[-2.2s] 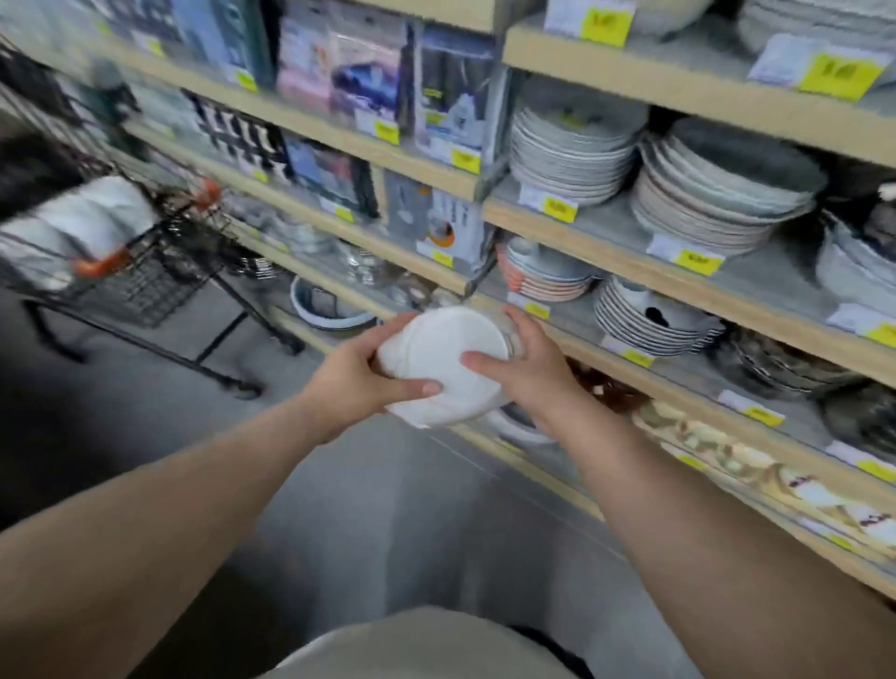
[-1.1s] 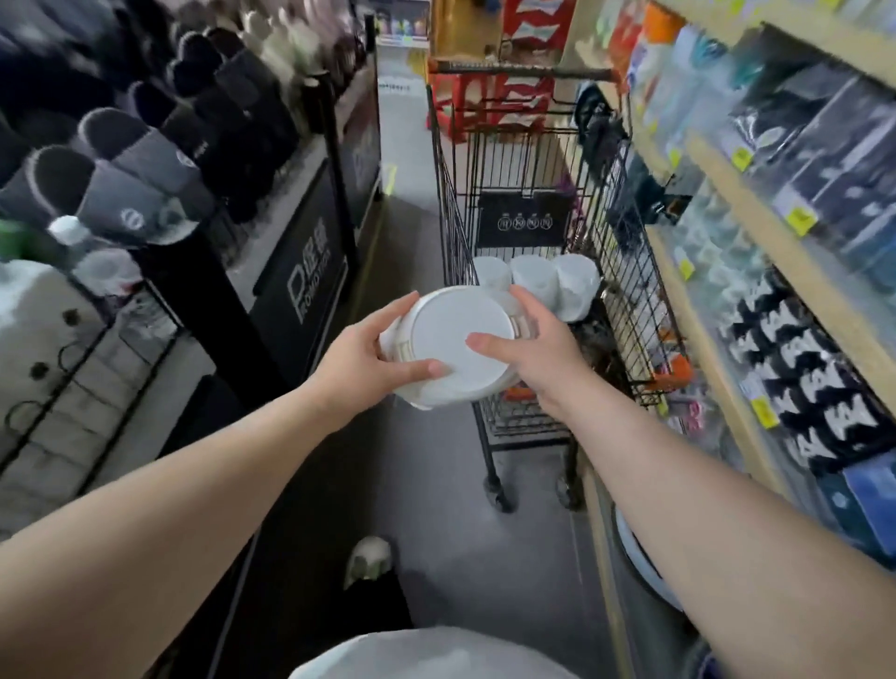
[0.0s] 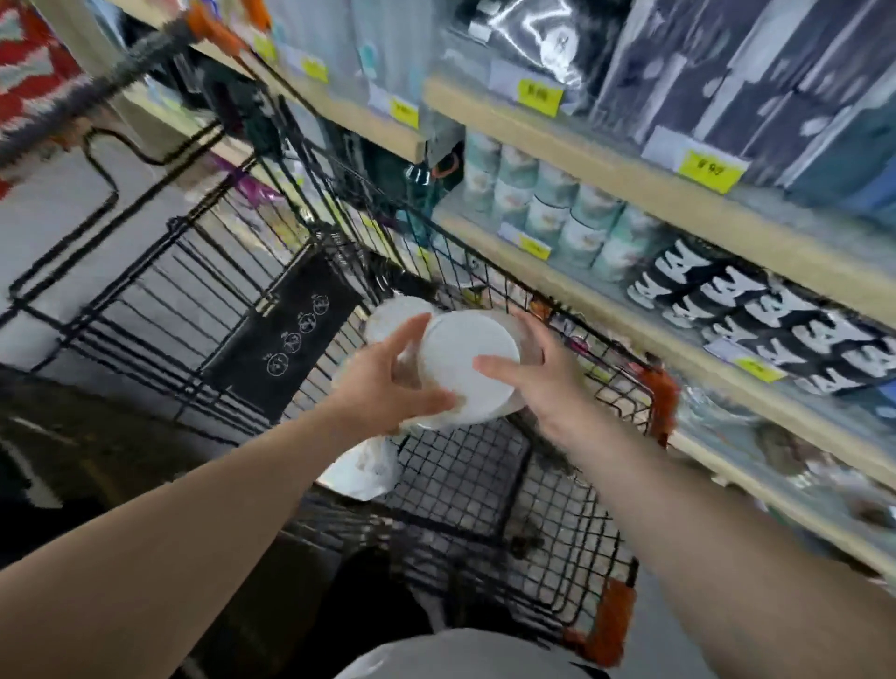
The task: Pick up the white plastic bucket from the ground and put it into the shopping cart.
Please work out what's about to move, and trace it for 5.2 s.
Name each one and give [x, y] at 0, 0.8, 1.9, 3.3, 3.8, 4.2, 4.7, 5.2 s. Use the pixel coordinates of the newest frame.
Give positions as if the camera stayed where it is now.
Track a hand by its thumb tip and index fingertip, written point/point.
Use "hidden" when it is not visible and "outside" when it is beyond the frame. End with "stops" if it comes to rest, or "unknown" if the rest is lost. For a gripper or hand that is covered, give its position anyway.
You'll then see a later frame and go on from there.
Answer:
white plastic bucket: [469, 367] [507, 383] [500, 374] stops
left hand: [453, 400]/[426, 313] [475, 400]/[501, 340] outside unknown
right hand: [470, 362]/[512, 308] [507, 372]/[555, 377] outside unknown

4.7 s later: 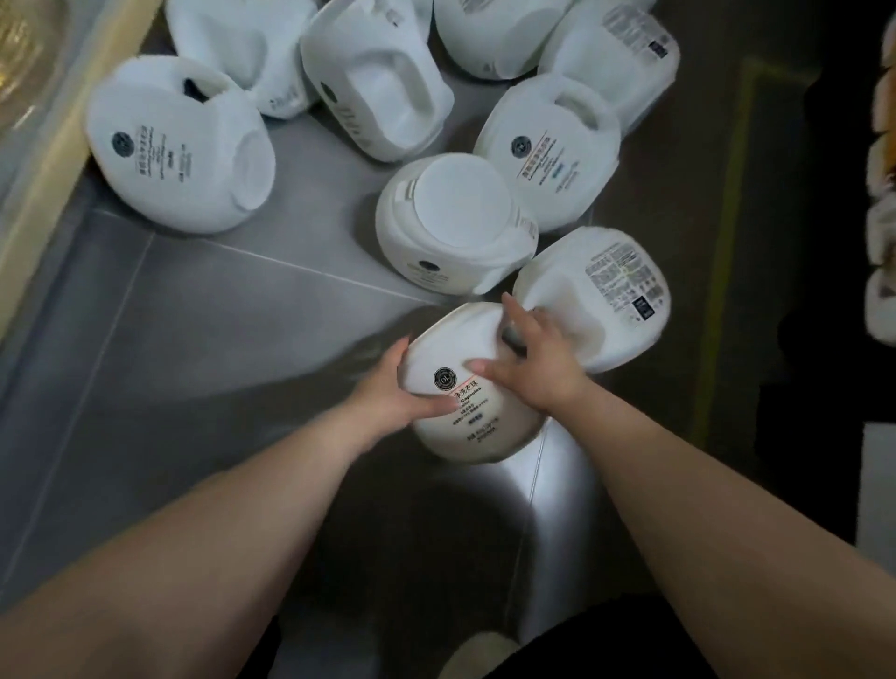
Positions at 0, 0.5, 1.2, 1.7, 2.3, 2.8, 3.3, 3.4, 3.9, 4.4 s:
left hand: [457, 408]/[409, 338] [461, 425]/[428, 300] unknown
right hand: [467, 361]/[507, 294] [485, 376]/[537, 270] unknown

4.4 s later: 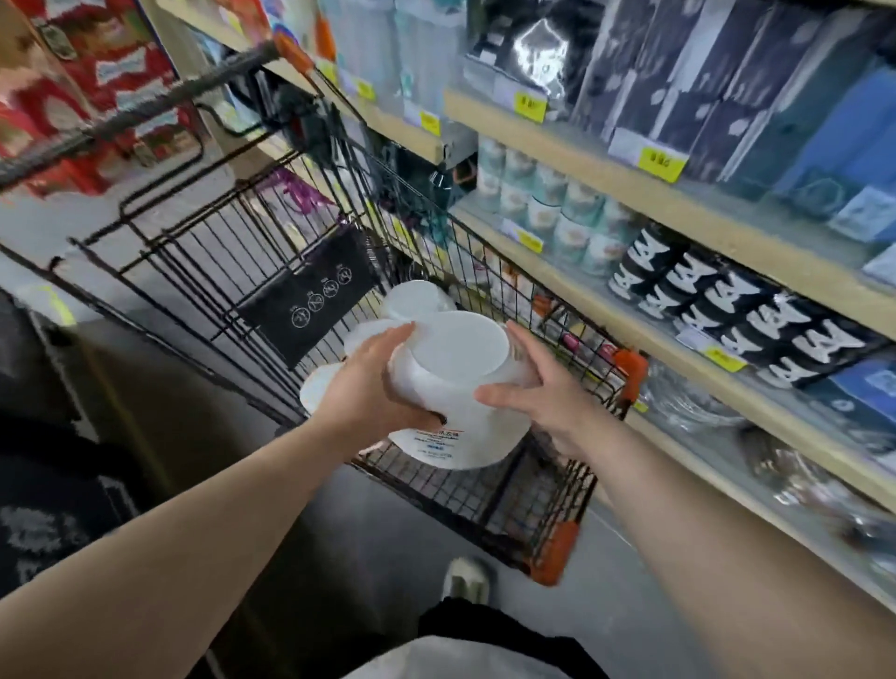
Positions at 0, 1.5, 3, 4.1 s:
white plastic bucket: [459, 389] [461, 407] stops
left hand: [440, 428]/[412, 320] [455, 382]/[464, 366] unknown
right hand: [474, 405]/[496, 323] [489, 397]/[506, 390] unknown

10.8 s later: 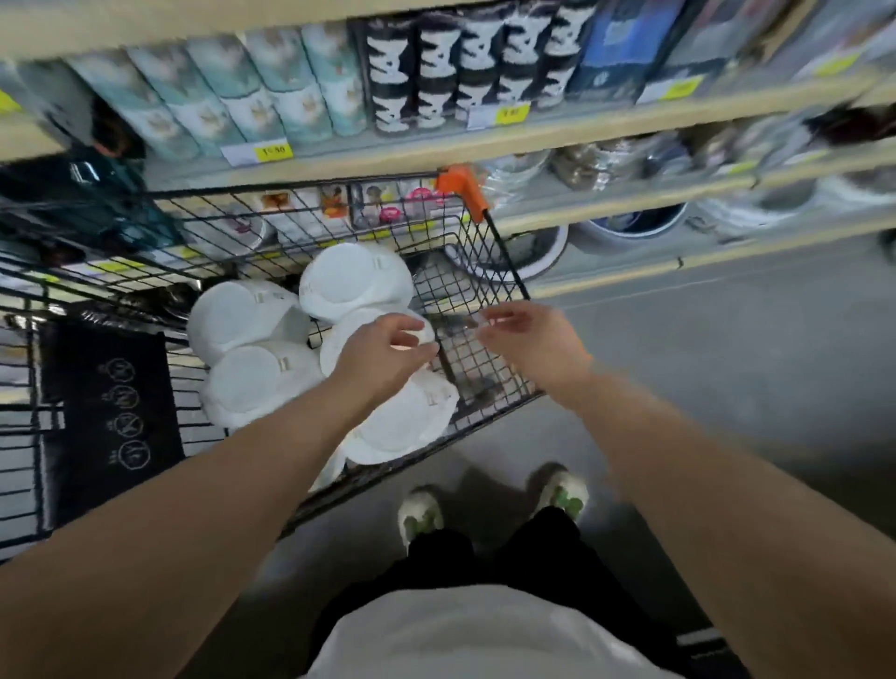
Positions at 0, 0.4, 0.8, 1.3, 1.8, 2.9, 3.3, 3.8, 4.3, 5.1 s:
left hand: [440, 340]/[428, 323] [811, 243]/[804, 223] outside outside outside outside outside outside outside outside
right hand: [475, 328]/[480, 317] [884, 247]/[876, 235] outside outside outside outside outside outside outside outside

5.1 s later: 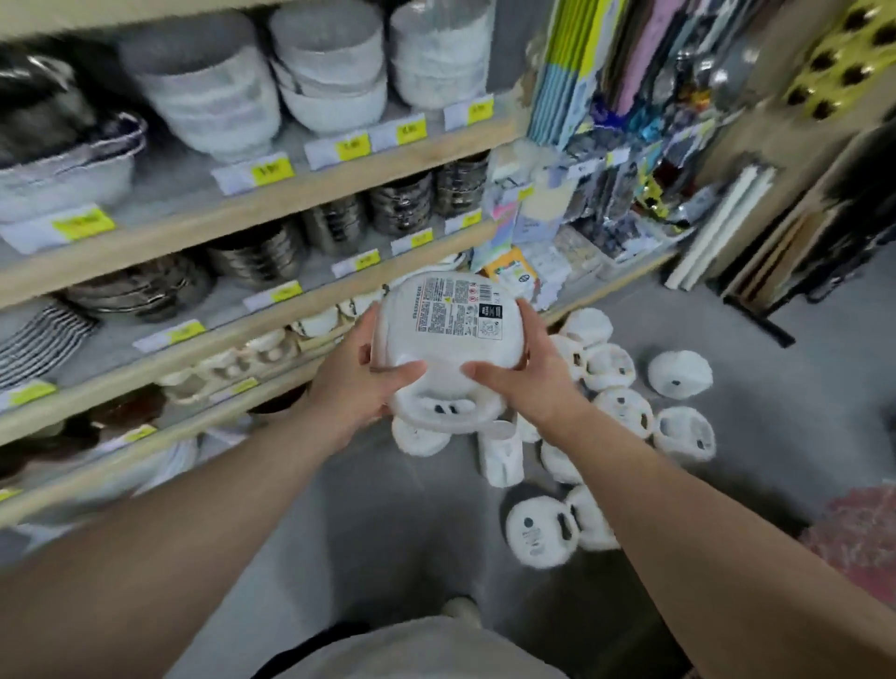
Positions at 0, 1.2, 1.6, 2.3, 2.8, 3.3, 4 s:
white plastic bucket: [448, 350] outside hidden hidden hidden outside hidden
right hand: [465, 366]/[500, 301] outside unknown

